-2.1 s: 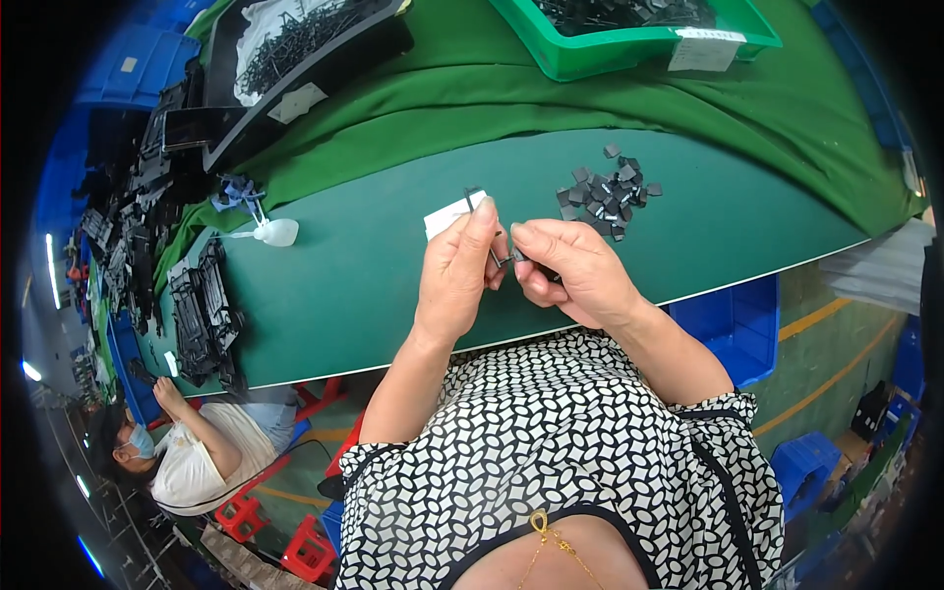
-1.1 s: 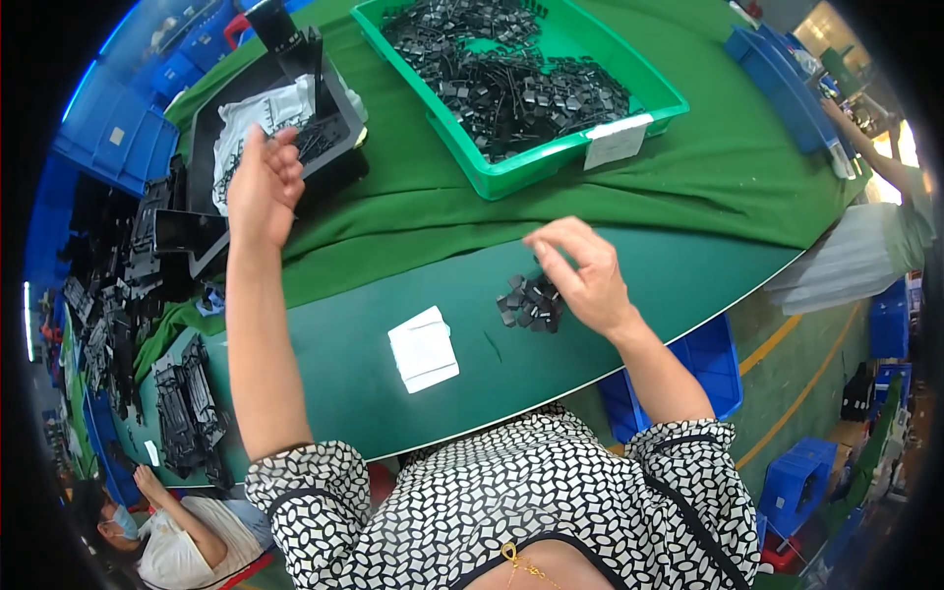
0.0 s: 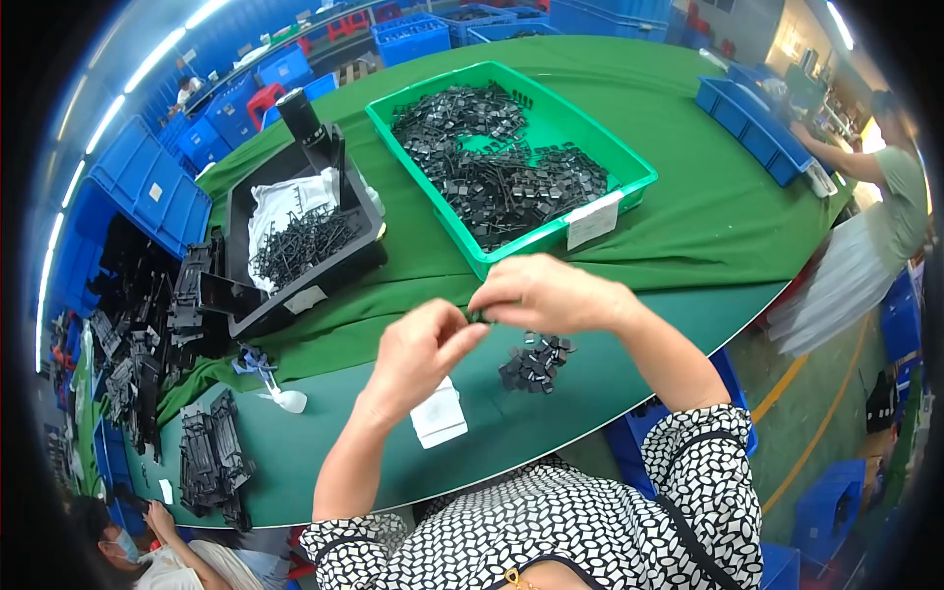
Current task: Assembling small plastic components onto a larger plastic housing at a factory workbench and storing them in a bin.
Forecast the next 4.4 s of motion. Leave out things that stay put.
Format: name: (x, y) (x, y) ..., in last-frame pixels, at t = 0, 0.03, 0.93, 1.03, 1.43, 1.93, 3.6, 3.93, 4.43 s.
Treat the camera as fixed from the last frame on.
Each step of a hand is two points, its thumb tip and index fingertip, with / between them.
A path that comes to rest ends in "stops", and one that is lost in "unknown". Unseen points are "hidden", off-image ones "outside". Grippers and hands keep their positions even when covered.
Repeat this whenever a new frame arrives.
black plastic sprue with square caps: (475, 314) (479, 324) (492, 416) (491, 412) (490, 432) (412, 406) (430, 391) (382, 350) hidden
left hand: (472, 328)/(451, 326) (485, 341)/(458, 343) (466, 380)/(477, 407) (468, 381)/(480, 406) (468, 399)/(484, 421) (391, 379)/(396, 408) (430, 384)/(449, 414) (383, 342)/(397, 381) (303, 222)/(314, 224)
right hand: (499, 303)/(489, 296) (496, 324)/(484, 317) (488, 380)/(489, 400) (495, 370)/(495, 403) (484, 402)/(489, 428) (522, 378)/(525, 407) (500, 360)/(501, 388) (543, 326)/(529, 342) (581, 289)/(552, 292)

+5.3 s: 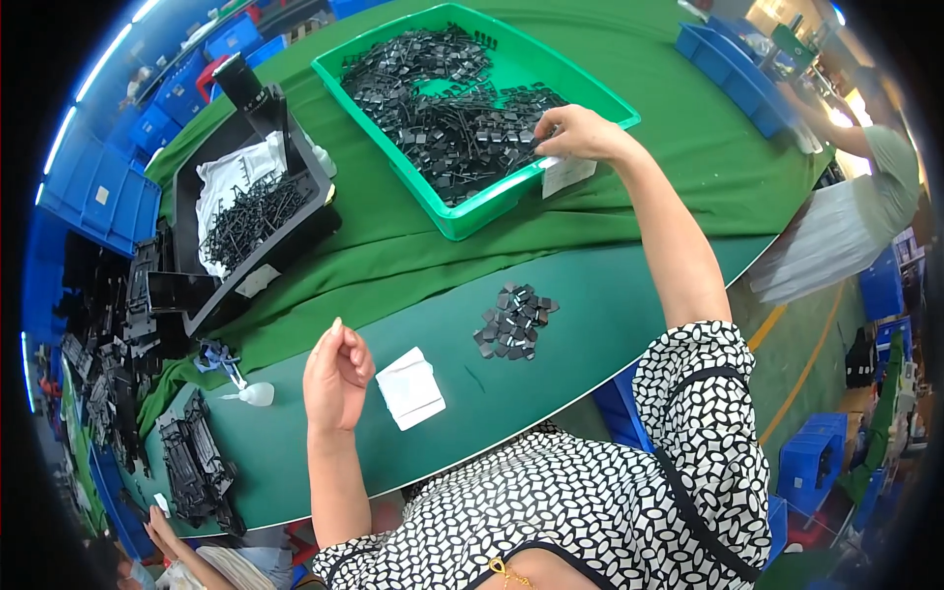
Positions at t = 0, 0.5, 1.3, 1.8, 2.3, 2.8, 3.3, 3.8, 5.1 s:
black plastic sprue with square caps: hidden hidden (559, 117) (431, 321) (435, 371) (409, 394) (433, 399) (445, 408) (420, 410)
black plastic sprue with square caps: hidden hidden (559, 117) (441, 320) (452, 367) (460, 339) (445, 341) stops
left hand: (333, 326)/(347, 346) (355, 338)/(370, 359) (394, 346)/(407, 369) (408, 334)/(456, 341) (417, 367)/(434, 362) (389, 372)/(403, 377) (419, 385)/(427, 379) (425, 387)/(443, 384) (386, 366)/(404, 389)
right hand: (541, 150)/(543, 140) (527, 102)/(536, 98) (553, 86)/(560, 89) (469, 327)/(471, 308) (464, 354)/(459, 337) (449, 316)/(443, 293) (434, 352)/(448, 364) (446, 372)/(454, 393) (464, 358)/(454, 376)

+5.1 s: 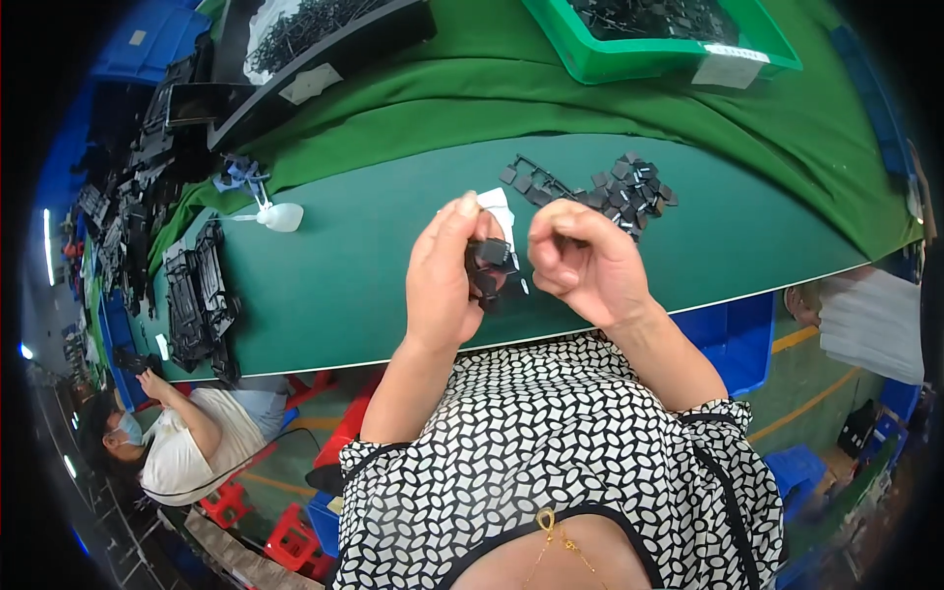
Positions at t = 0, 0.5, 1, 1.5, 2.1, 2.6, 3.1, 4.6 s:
black plastic sprue with square caps: (490, 265) (508, 263) (515, 268) (418, 245) (484, 260) (500, 254) (506, 255) (506, 265)
handful of small black square caps: (565, 243) hidden hidden hidden (554, 264) hidden hidden hidden
left hand: (461, 198)/(475, 234) (468, 205)/(504, 232) (506, 239)/(525, 264) (408, 213)/(412, 241) (467, 212)/(485, 253) (502, 211)/(496, 256) (498, 221)/(508, 241) (492, 237)/(514, 269)
right hand: (566, 217)/(548, 235) (521, 236)/(522, 277) (527, 239)/(511, 269) (599, 200)/(599, 253) (550, 233)/(538, 271) (517, 253)/(517, 290) (524, 248)/(524, 289) (532, 246)/(524, 275)

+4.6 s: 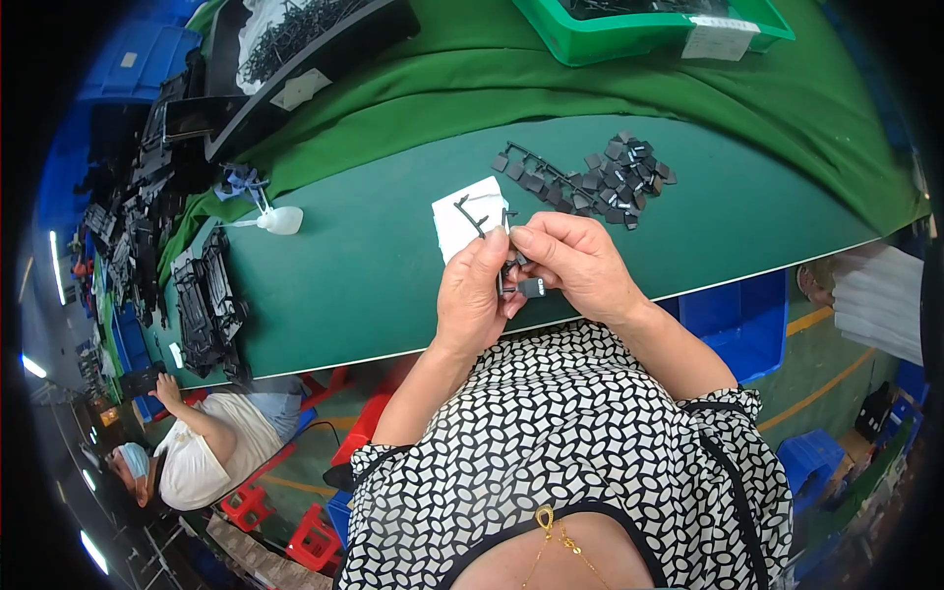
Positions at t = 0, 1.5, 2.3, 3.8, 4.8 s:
black plastic sprue with square caps: (501, 254) (465, 218) hidden hidden hidden
left hand: (486, 226)/(511, 257) (426, 197)/(466, 207) (240, 22)/(285, 5) (543, 172)/(536, 156) (521, 171)/(531, 169)
right hand: (525, 232)/(521, 263) (521, 221)/(522, 254) (627, 183)/(616, 206) (711, 149)/(680, 144) (613, 240)/(598, 227)

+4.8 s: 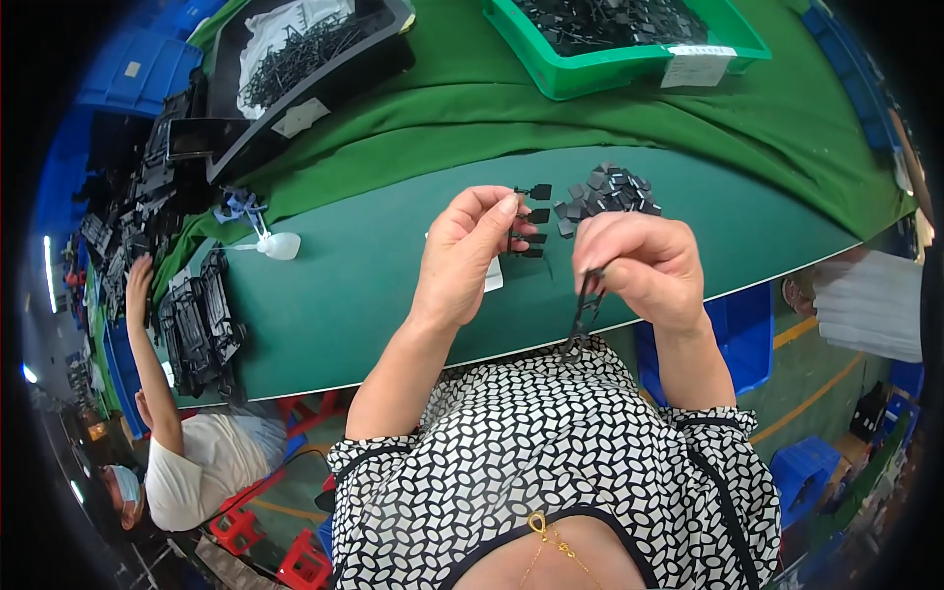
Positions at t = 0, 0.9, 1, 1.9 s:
black plastic sprue with square caps: (528, 221) (532, 266) (533, 270) (491, 286)
left hand: (510, 201)/(520, 200) (516, 229)/(533, 245) (513, 227)/(534, 251) (466, 212)/(468, 258)
right hand: (595, 264)/(582, 253) (551, 229)/(548, 252) (548, 232)/(545, 257) (579, 215)/(584, 254)

